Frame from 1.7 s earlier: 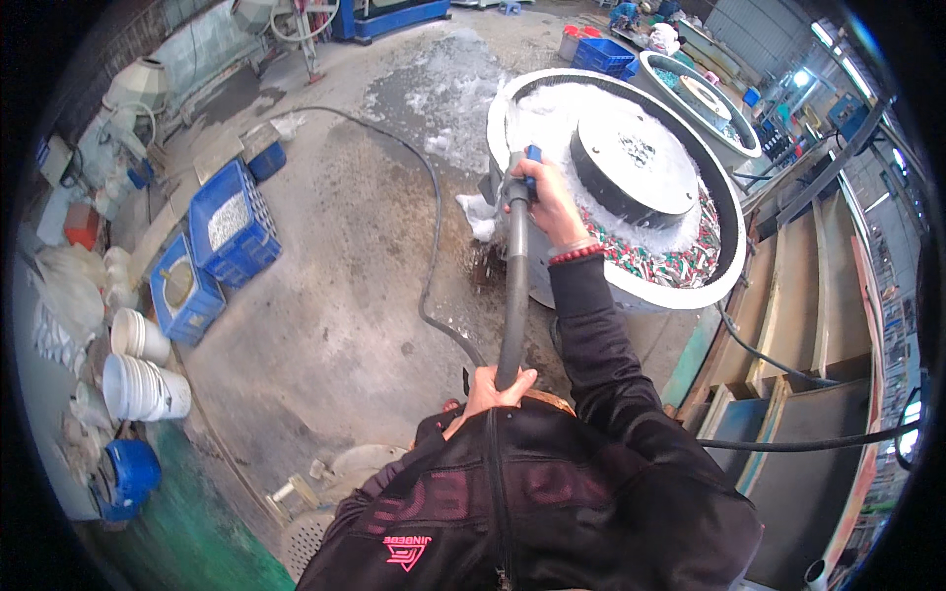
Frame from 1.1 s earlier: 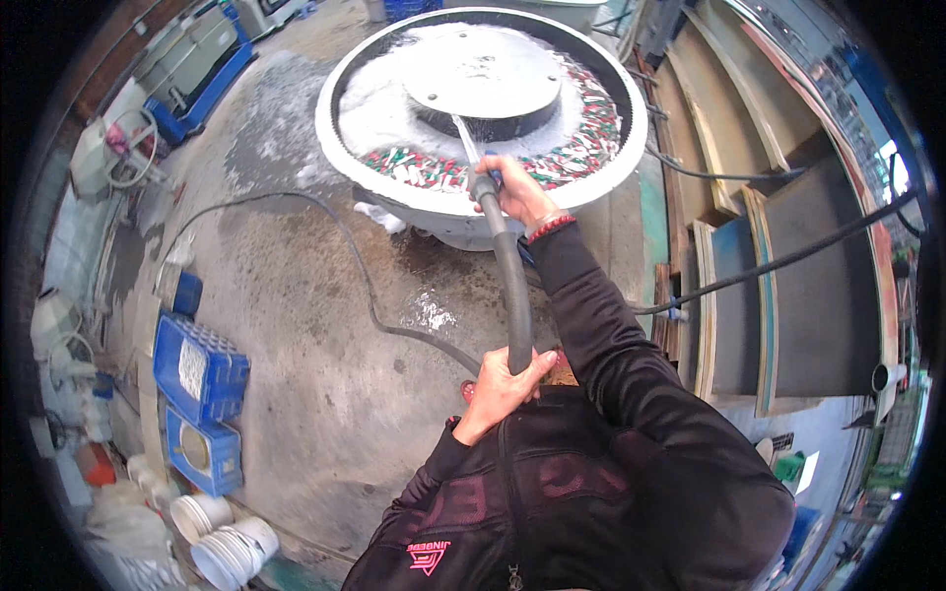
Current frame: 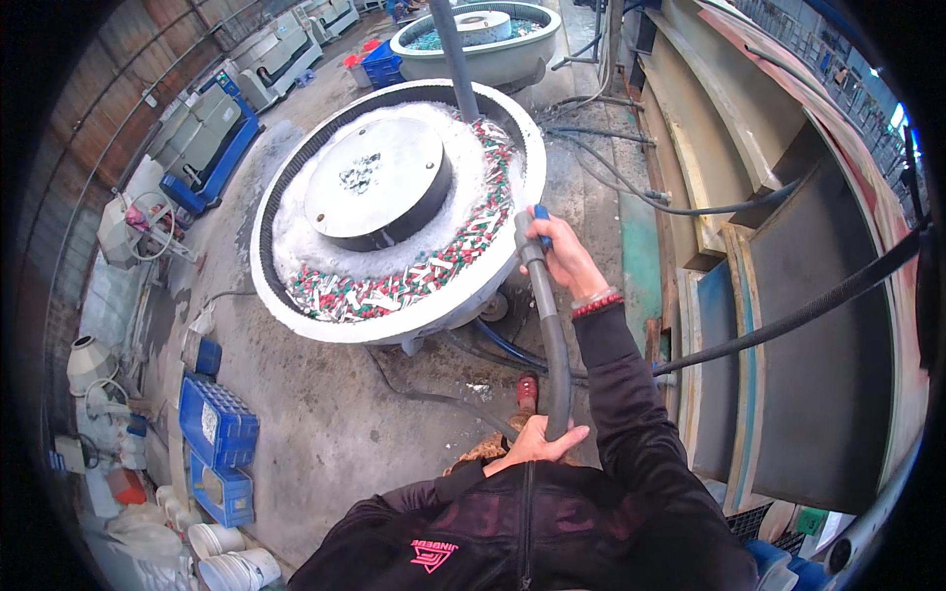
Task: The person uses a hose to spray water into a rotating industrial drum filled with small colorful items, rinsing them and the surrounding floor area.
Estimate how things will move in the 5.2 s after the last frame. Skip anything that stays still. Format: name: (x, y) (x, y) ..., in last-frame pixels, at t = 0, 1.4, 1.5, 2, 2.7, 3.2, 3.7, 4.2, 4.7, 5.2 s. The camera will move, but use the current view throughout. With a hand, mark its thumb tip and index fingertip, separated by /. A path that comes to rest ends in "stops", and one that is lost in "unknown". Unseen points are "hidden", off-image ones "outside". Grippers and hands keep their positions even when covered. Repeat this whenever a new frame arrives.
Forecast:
dark hose with gray nozzle and blue valve: (554, 340) (586, 168) (570, 156) (574, 161) (527, 374) (355, 439) (256, 436) (247, 447) (266, 434) (265, 436)
left hand: (584, 428)/(565, 446) (606, 178)/(606, 189) (585, 161)/(586, 171) (594, 169)/(594, 179) (549, 380)/(537, 392) (370, 440)/(363, 439) (271, 437)/(266, 428) (257, 452)/(256, 452) (274, 442)/(274, 436) (272, 449)/(273, 430)
right hand: (531, 229)/(524, 210) (624, 190)/(614, 203) (654, 220)/(647, 230) (669, 286)/(669, 291) (606, 289)/(605, 294) (582, 325)/(581, 326) (476, 358)/(476, 360) (459, 436)/(464, 433) (466, 456)/(468, 450) (461, 479)/(466, 473)

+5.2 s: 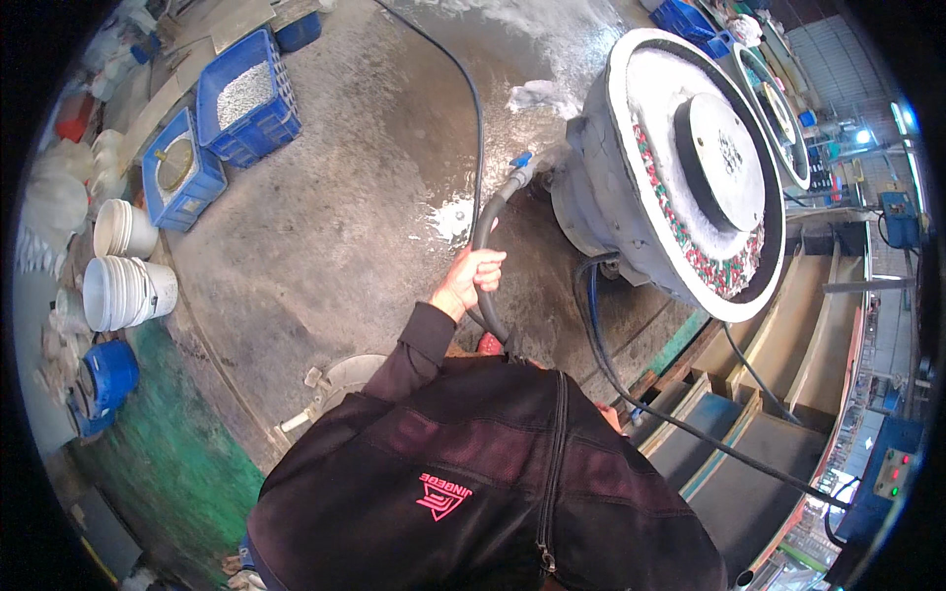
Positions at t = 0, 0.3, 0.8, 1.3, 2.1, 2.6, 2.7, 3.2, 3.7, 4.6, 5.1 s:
dark hose with gray nozzle and blue valve: (485, 225) (470, 229) (466, 205) (467, 128) (467, 57) (452, 40) (457, 27) outside outside outside outside
left hand: (500, 257)/(498, 228) (488, 266)/(482, 233) (477, 236)/(479, 210) (480, 143)/(482, 134) (457, 70)/(473, 70) (455, 47)/(462, 50) (454, 36)/(466, 39) outside outside outside outside
right hand: (592, 407)/(589, 402) (599, 399)/(595, 393) (583, 366)/(579, 365) (583, 271)/(577, 270) (526, 237)/(522, 235) (510, 227)/(514, 226) (510, 231)/(511, 230) (502, 239)/(503, 240) (486, 247)/(488, 246) (461, 264)/(469, 265) (474, 263)/(478, 259)

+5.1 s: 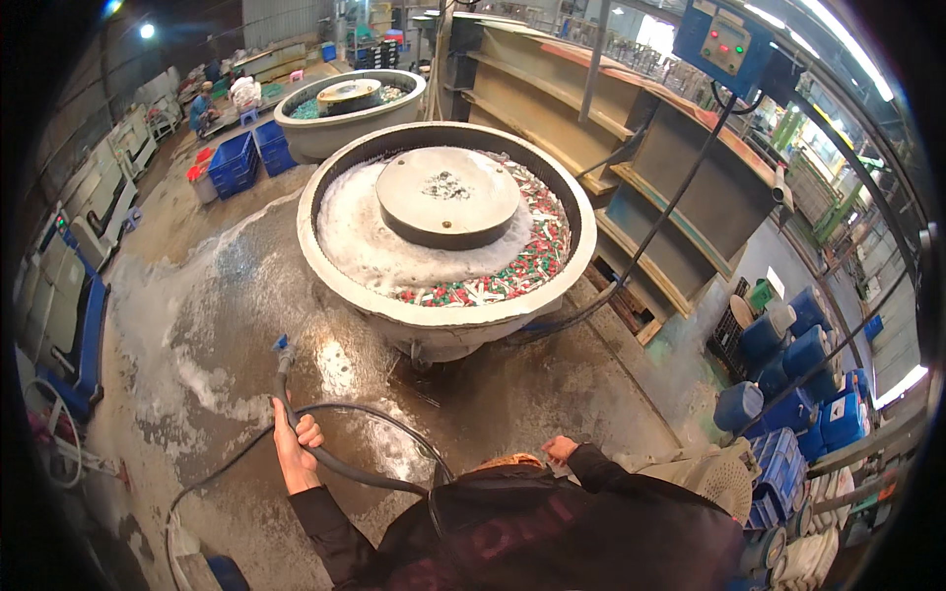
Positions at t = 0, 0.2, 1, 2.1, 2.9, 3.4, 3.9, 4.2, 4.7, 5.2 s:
dark hose with gray nozzle and blue valve: (281, 392) (287, 387) (296, 475) (335, 423) (360, 425) (417, 450) (402, 447) (393, 471) (370, 468) (349, 464)
left hand: (274, 401)/(288, 390) (282, 400)/(294, 390) (318, 462)/(307, 469) (364, 433)/(350, 417) (390, 440)/(381, 431) (464, 454)/(449, 450) (440, 458)/(428, 449) (431, 484)/(421, 477) unknown
right hand: (551, 454)/(542, 449) (554, 445)/(546, 445) (564, 424)/(558, 424) (556, 432)/(550, 435) (554, 436)/(550, 438) (582, 428)/(581, 427) (547, 405)/(540, 407) (572, 451)/(572, 450) (542, 446)/(534, 443) (560, 468)/(554, 469)

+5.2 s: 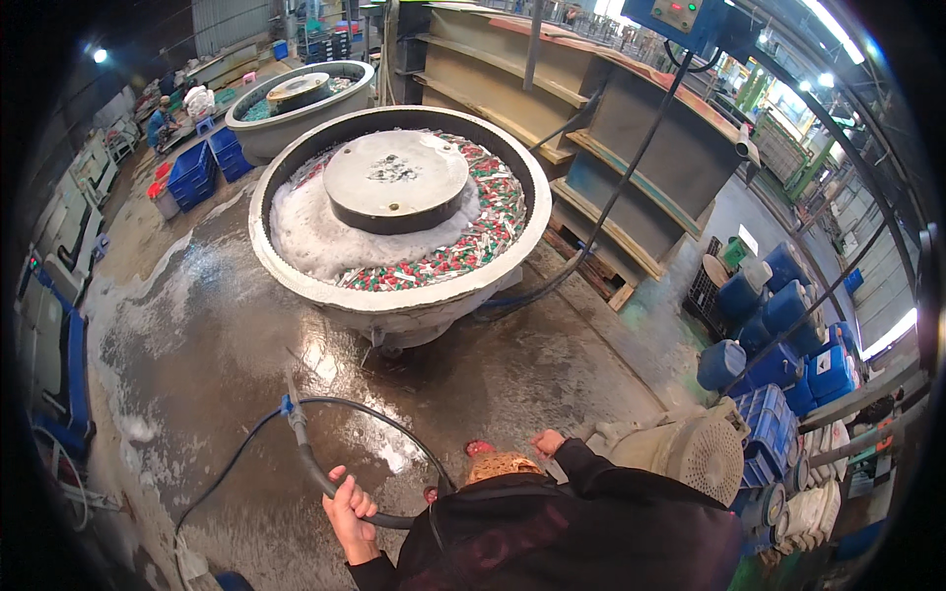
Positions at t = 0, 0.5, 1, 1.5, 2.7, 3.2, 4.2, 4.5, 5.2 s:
dark hose with gray nozzle and blue valve: (312, 464) (310, 450) (318, 435) (339, 427) (444, 319) (428, 330) (423, 337) (437, 332) (396, 320)
left hand: (347, 479)/(341, 470) (345, 460)/(337, 453) (354, 447)/(346, 440) (376, 436)/(366, 429) (469, 325)/(482, 329) (487, 338)/(477, 332) (451, 359)/(446, 351) (452, 354)/(421, 327) (432, 348)/(373, 323)
right hand: (536, 443)/(530, 444) (533, 436)/(527, 434) (523, 410)/(517, 411) (530, 405)/(523, 405) (540, 353)/(532, 344) (354, 251)/(370, 233) (406, 262)/(411, 266) (434, 252)/(435, 254) (351, 249)/(351, 256)

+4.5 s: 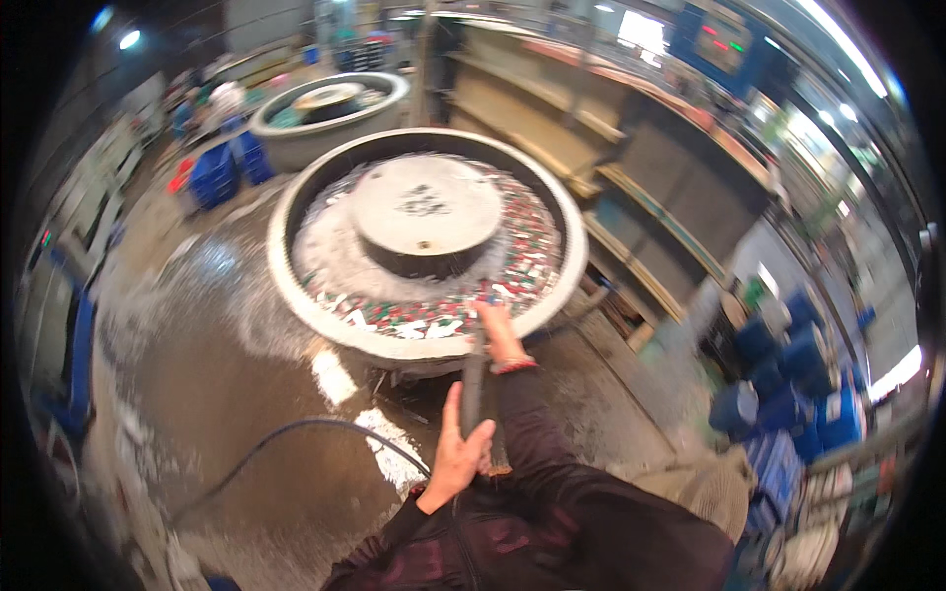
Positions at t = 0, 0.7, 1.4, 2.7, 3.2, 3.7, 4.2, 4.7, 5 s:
dark hose with gray nozzle and blue valve: (471, 392) (432, 378) (491, 381) (466, 386) (426, 385) (455, 381) (450, 382) (434, 380) (444, 365)
left hand: (491, 427)/(459, 390) (470, 419)/(411, 388) (527, 416)/(489, 376) (496, 418)/(456, 383) (470, 423)/(417, 392) (489, 417)/(444, 379) (483, 418)/(439, 382) (465, 407)/(424, 380) (475, 404)/(436, 371)
right hand: (474, 303)/(474, 303) (387, 292)/(386, 297) (486, 297)/(489, 298) (452, 299)/(452, 305) (444, 293)/(463, 280) (582, 292)/(578, 274) (576, 351)/(579, 324) (589, 329)/(581, 315) (645, 190)/(646, 169)

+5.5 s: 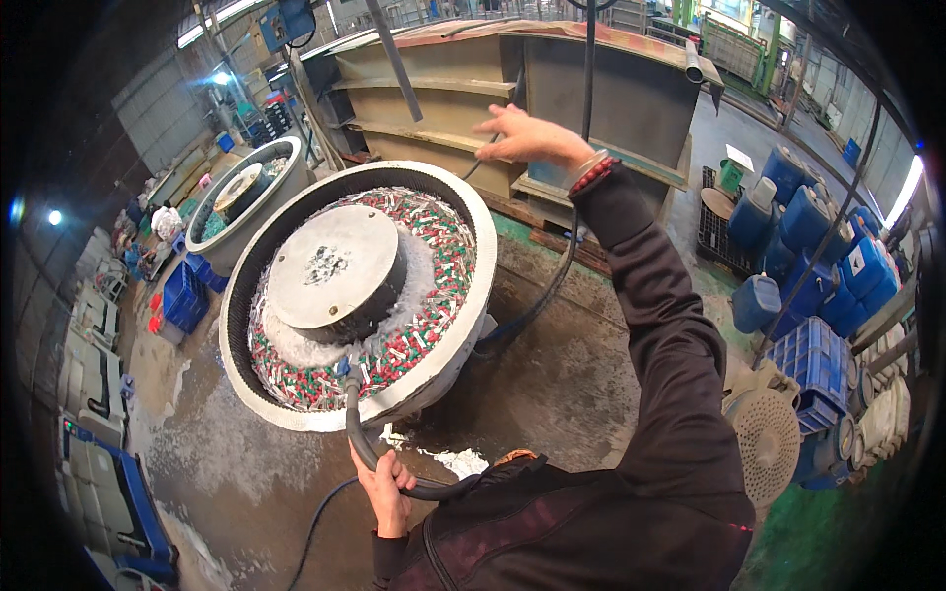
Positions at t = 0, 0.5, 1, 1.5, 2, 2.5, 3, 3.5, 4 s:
dark hose with gray nozzle and blue valve: (356, 431) (360, 430) (365, 429) (361, 429) (380, 442) (378, 441) (382, 436) stops
right hand: (479, 159)/(475, 130) (477, 132)/(481, 118) (493, 150)/(495, 141) outside outside outside outside outside outside

